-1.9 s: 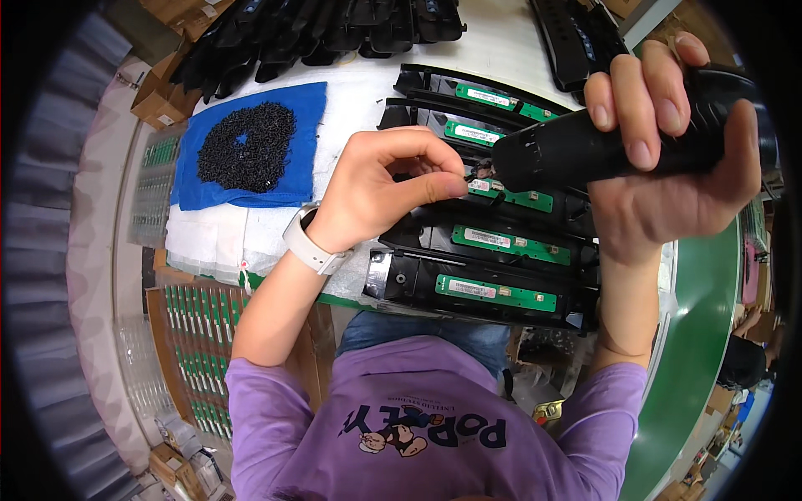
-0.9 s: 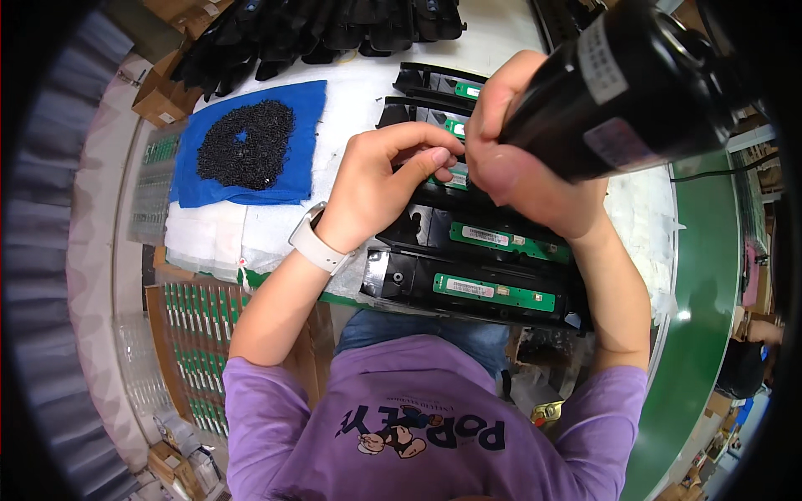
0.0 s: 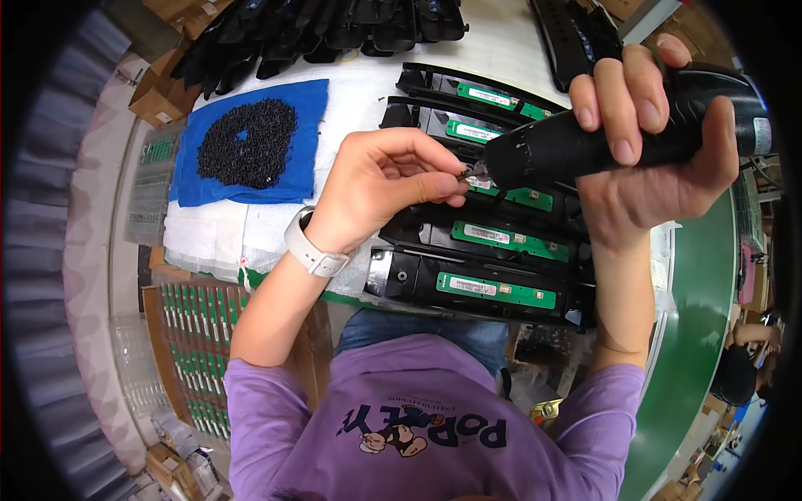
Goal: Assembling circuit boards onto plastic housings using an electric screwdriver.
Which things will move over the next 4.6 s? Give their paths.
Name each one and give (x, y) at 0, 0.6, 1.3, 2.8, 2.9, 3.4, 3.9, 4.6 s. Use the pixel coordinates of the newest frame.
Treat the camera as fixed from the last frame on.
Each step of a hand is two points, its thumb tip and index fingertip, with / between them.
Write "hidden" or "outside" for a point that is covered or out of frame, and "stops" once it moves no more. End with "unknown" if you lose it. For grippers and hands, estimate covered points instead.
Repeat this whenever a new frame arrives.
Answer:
black electric screwdriver: (624, 130) (542, 51) (518, 56) (645, 221) (641, 222) (638, 212) (639, 181) (693, 235)
left hand: (448, 179)/(460, 165) (242, 144)/(226, 143) (249, 127)/(238, 134) (457, 221)/(466, 216) (461, 223)/(468, 216) (464, 232)/(467, 219) (458, 212)/(456, 214) (474, 160)/(473, 194)
right hand: (736, 141)/(673, 54) (492, 63)/(453, 30) (434, 97)/(443, 70) (758, 311)/(747, 158) (756, 306)/(741, 150) (760, 265)/(707, 114) (749, 179)/(695, 97) (753, 315)/(764, 205)

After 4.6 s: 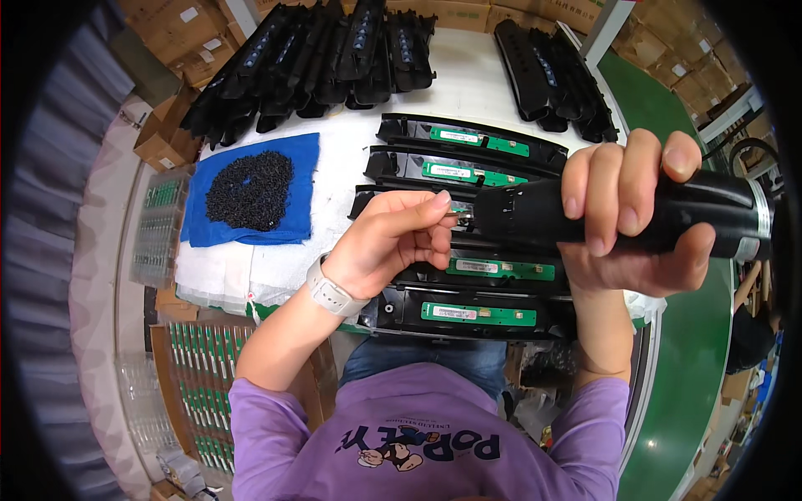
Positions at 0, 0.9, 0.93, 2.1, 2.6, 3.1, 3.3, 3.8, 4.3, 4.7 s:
black electric screwdriver: (617, 213) (629, 164) (629, 164) (627, 203) (618, 206) (628, 226) (626, 225) (622, 247) (639, 287) (654, 317)
left hand: (440, 193)/(442, 223) (446, 185)/(454, 178) (446, 186)/(454, 179) (483, 228)/(492, 217) (482, 239)/(489, 215) (466, 293)/(480, 261) (469, 292)/(481, 261) (472, 288)/(479, 264) (465, 250)/(477, 219) (256, 187)/(246, 187)
right hand: (709, 268)/(683, 160) (619, 163)/(590, 125) (620, 164)/(590, 126) (715, 215)/(683, 158) (702, 204)/(670, 154) (665, 244)/(622, 183) (660, 237)/(616, 183) (614, 276)/(598, 227) (689, 334)/(679, 251) (687, 365)/(691, 286)

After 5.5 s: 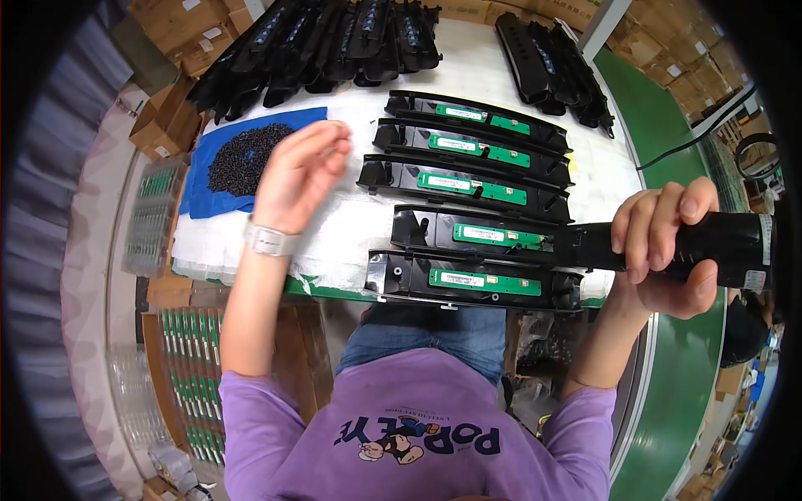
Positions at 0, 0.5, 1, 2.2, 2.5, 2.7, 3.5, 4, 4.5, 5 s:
black electric screwdriver: (658, 245) (666, 236) (645, 231) (641, 256) (631, 251) (627, 246) (622, 204) (608, 201) (615, 205) (620, 199)
left hand: (329, 131)/(344, 127) (478, 194)/(491, 202) (478, 209)/(490, 212) (482, 224)/(489, 229) (477, 231)/(485, 236) (475, 234)/(485, 238) (457, 198)/(462, 202) (462, 205)/(460, 209) (463, 205)/(460, 205) (463, 216)/(472, 210)
right hand: (709, 281)/(688, 203) (750, 314)/(744, 208) (725, 299)/(714, 194) (702, 328)/(705, 230) (700, 309)/(695, 214) (702, 294)/(687, 203) (623, 204)/(590, 149) (588, 199)/(566, 150) (547, 217)/(551, 177) (723, 220)/(685, 147)

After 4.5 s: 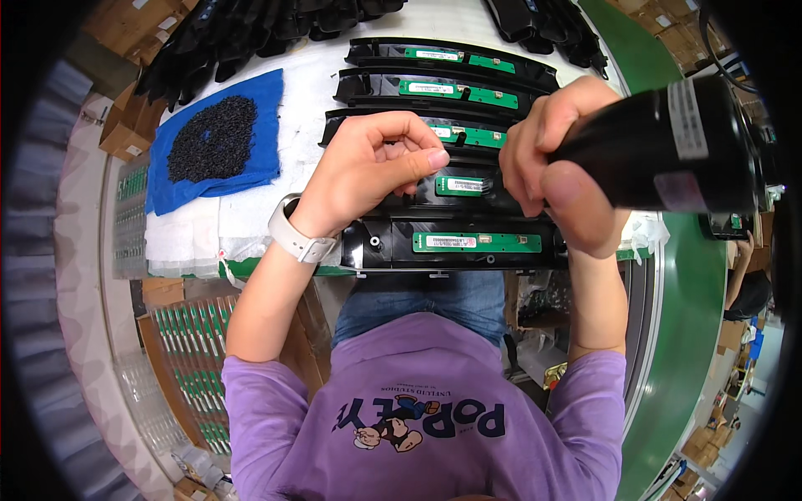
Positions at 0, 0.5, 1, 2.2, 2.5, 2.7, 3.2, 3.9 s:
black electric screwdriver: (639, 153) (638, 145) (621, 138) (534, 79) (552, 71) (552, 74) (605, 133) (599, 125)
left hand: (443, 155)/(441, 157) (445, 169)/(454, 161) (437, 170)/(444, 157) (417, 155)/(423, 146) (401, 149)/(412, 131) (399, 145)/(414, 135) (416, 171)/(427, 153) (417, 180)/(429, 170)
right hand: (554, 167)/(551, 116) (757, 186)/(714, 91) (736, 158)/(686, 67) (486, 96)/(463, 66) (431, 108)/(451, 83) (469, 93)/(446, 54) (742, 171)/(685, 65) (698, 98)/(639, 45)

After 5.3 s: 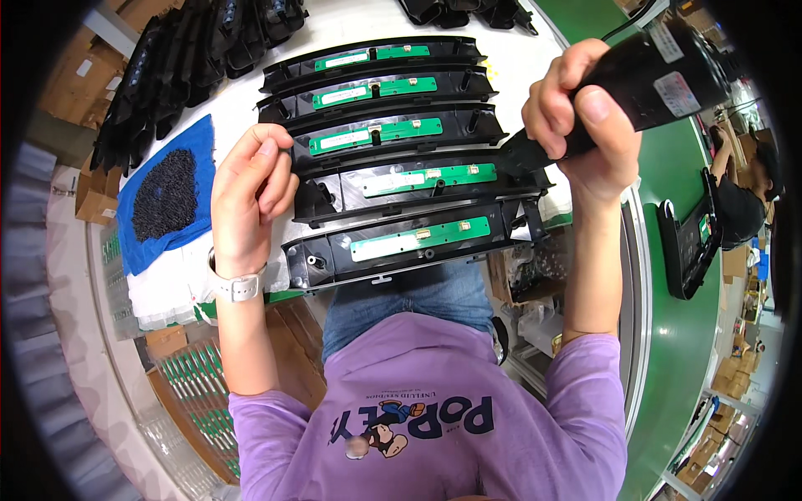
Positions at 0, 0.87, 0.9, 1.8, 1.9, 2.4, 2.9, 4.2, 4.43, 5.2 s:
black electric screwdriver: (612, 95) (601, 307) (600, 310) (607, 318) (613, 304) (556, 253) (552, 254) (615, 273) (549, 277) (581, 331)
small black screw: hidden hidden hidden hidden hidden hidden hidden (339, 244) (361, 266) hidden
left hand: (268, 138)/(289, 141) (401, 305)/(390, 305) (404, 310)/(391, 308) (444, 364)/(424, 297) (452, 375)/(418, 258) (420, 291)/(413, 235) (420, 286)/(412, 237) (293, 202)/(329, 191) (321, 212)/(380, 199) (403, 334)/(403, 326)
right hand: (593, 101)/(566, 78) (720, 357)/(722, 294) (717, 365)/(721, 303) (724, 369)/(722, 307) (725, 362)/(723, 294) (623, 359)/(607, 218) (626, 372)/(603, 212) (734, 369)/(737, 270) (686, 416)/(697, 295) (706, 410)/(709, 340)

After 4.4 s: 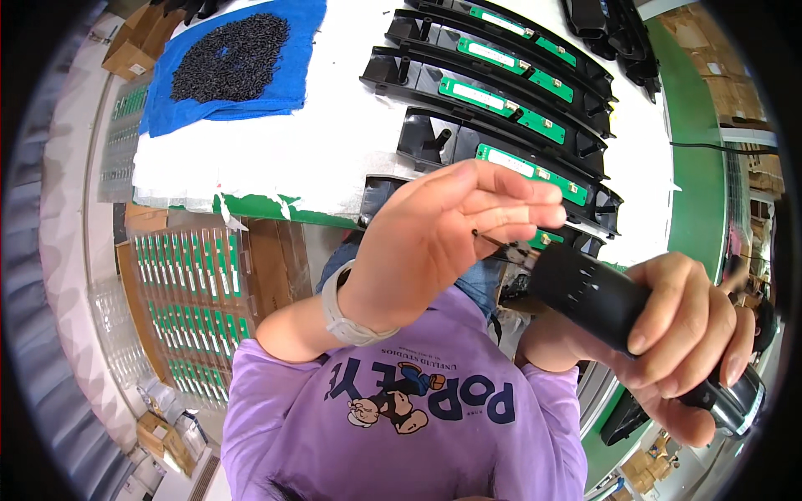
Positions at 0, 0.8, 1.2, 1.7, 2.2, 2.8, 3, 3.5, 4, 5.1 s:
black electric screwdriver: (639, 323) (631, 371) (627, 366) (591, 358) (581, 342) (570, 332) (564, 329) (632, 316) (624, 329) (543, 309)
left hand: (457, 159)/(525, 181) (474, 312)/(475, 304) (472, 351)/(484, 282) (239, 53)/(222, 52) (230, 39)/(218, 43) (382, 96)/(387, 87) (458, 181)/(464, 171) (430, 181)/(442, 167) (458, 275)/(474, 265) (229, 53)/(219, 56)
right hand: (685, 450)/(720, 378) (685, 456)/(707, 409) (671, 463)/(695, 403) (565, 456)/(611, 385) (561, 455)/(603, 380) (548, 430)/(584, 372) (541, 428)/(574, 370) (698, 417)/(719, 350) (695, 409)/(710, 356) (532, 460)/(586, 341)

